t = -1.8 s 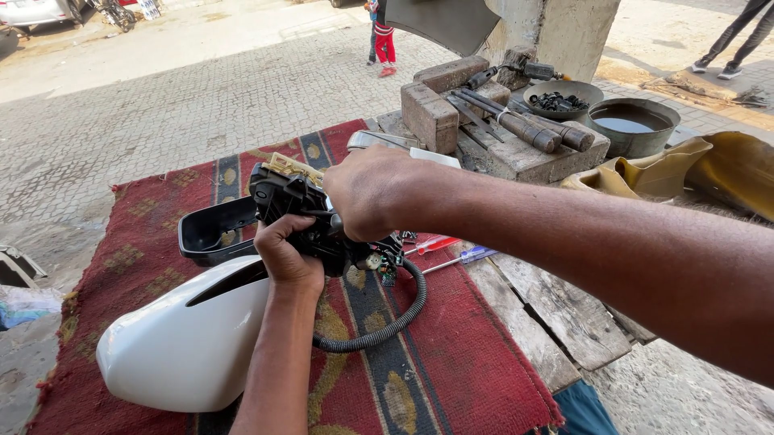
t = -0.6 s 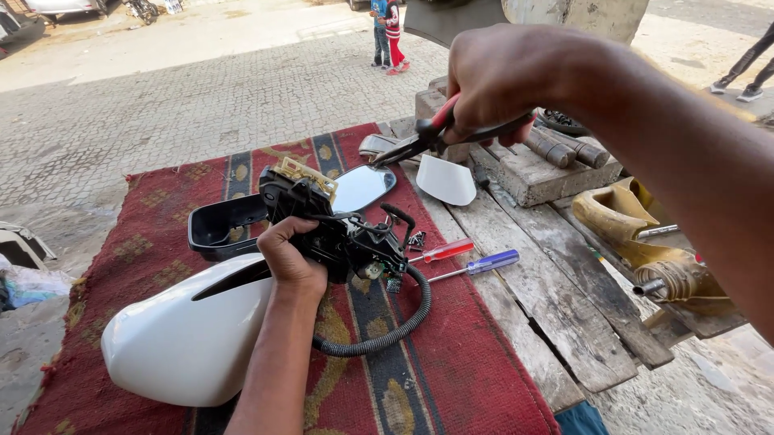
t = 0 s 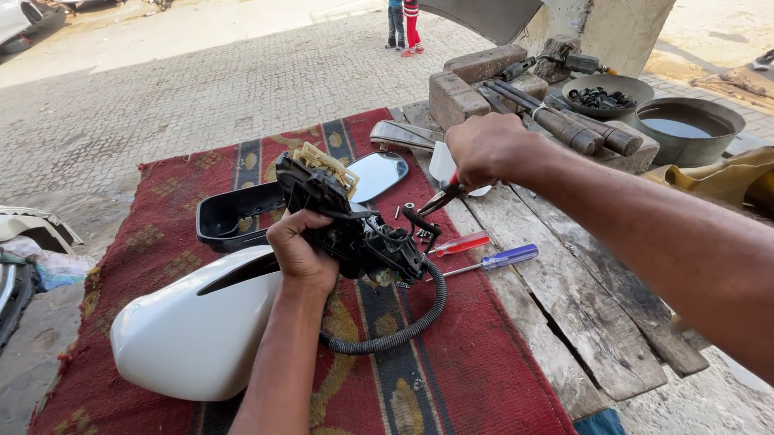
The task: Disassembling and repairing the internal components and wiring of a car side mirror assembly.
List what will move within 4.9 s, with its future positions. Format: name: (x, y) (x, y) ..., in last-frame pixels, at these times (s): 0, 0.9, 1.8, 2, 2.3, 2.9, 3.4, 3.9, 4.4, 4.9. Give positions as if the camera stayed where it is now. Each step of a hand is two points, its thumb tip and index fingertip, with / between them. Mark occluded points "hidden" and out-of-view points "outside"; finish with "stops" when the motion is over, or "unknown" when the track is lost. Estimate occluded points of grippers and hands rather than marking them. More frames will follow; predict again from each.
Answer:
black side mirror mechanism with wiring: (345, 225) (340, 220) (326, 214) (322, 211) (323, 211) (339, 222) (342, 222) (328, 221) stops
red and black needle-nose pliers: (445, 195) (389, 192) hidden hidden hidden (358, 210) (366, 207) hidden hidden hidden
left hand: (329, 222)/(317, 200) (331, 214)/(316, 200) (333, 216)/(324, 195) (335, 219)/(316, 203) (335, 213)/(322, 203) (341, 211)/(326, 195) (341, 213)/(329, 196) (331, 222)/(324, 203) (340, 224)/(316, 201) (340, 226)/(314, 207)
right hand: (467, 180)/(471, 172) (419, 181)/(440, 190) (387, 210)/(391, 221) (365, 212)/(389, 218) (374, 211)/(394, 218) (370, 180)/(376, 189) (382, 187)/(393, 185) (394, 196)/(395, 200) (402, 231)/(398, 219) (413, 219)/(407, 212)

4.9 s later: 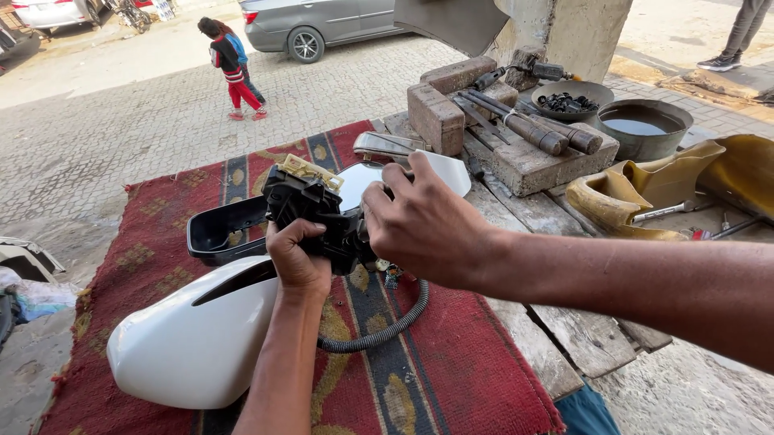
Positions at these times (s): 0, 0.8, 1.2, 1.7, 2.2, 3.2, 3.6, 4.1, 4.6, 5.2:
right hand: (397, 216)/(391, 210) (393, 264)/(397, 274) (392, 266)/(397, 275) (395, 273)/(392, 283) (392, 274)/(390, 283) (404, 267)/(398, 281) (388, 267)/(391, 279) stops

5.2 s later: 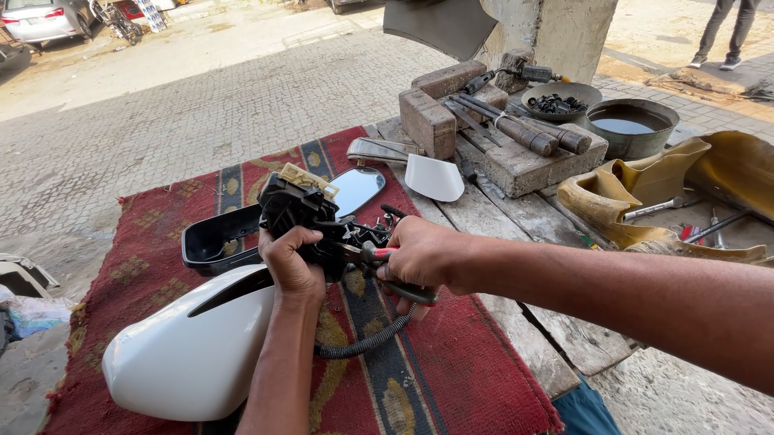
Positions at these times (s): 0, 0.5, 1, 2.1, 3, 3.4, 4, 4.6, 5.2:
black side mirror mechanism with wiring: (317, 230) (315, 228) (321, 236) (336, 247) (323, 240) (325, 245) (327, 240) (343, 236) (347, 242)
red and black needle-nose pliers: (377, 256) (377, 254) (408, 147) (400, 158) (366, 223) (381, 236) (398, 244) stops
left hand: (324, 239)/(295, 211) (319, 237)/(287, 212) (301, 242)/(286, 234) (311, 251)/(313, 228) (290, 241)/(303, 206) (297, 236)/(308, 208) (297, 236)/(304, 212) (324, 240)/(315, 212) (319, 247)/(315, 210)
right hand: (377, 276)/(383, 287) (378, 273)/(386, 280) (430, 149)/(431, 156) (428, 160)/(414, 160) (390, 228)/(371, 220) (387, 251)/(374, 244) (367, 208)/(364, 202) (346, 229)/(331, 198) (355, 217)/(345, 204)

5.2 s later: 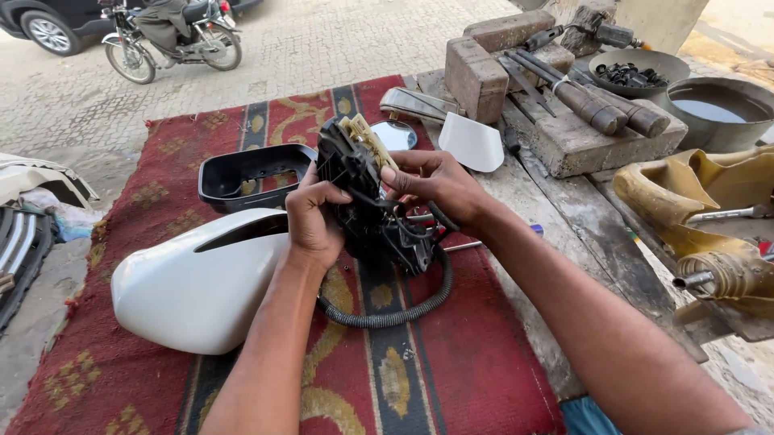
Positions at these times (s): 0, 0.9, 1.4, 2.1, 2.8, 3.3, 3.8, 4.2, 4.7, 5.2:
black side mirror mechanism with wiring: (373, 203) (369, 218) (373, 213) (380, 203) (379, 206) (378, 205) (386, 198) (381, 210) (363, 233) (365, 235)
left hand: (342, 204)/(343, 163) (336, 218)/(351, 154) (338, 213)/(346, 150) (359, 198)/(354, 149) (357, 201)/(351, 155) (357, 201)/(349, 154) (375, 178)/(362, 154) (365, 161)/(351, 153) (357, 174)/(340, 181) (368, 171)/(352, 164)
right hand: (385, 177)/(376, 161) (395, 216)/(377, 168) (390, 203)/(373, 163) (401, 180)/(385, 158) (398, 183)/(384, 165) (400, 180)/(386, 162) (405, 173)/(391, 165) (404, 183)/(391, 176) (434, 178)/(426, 168) (416, 185)/(429, 191)

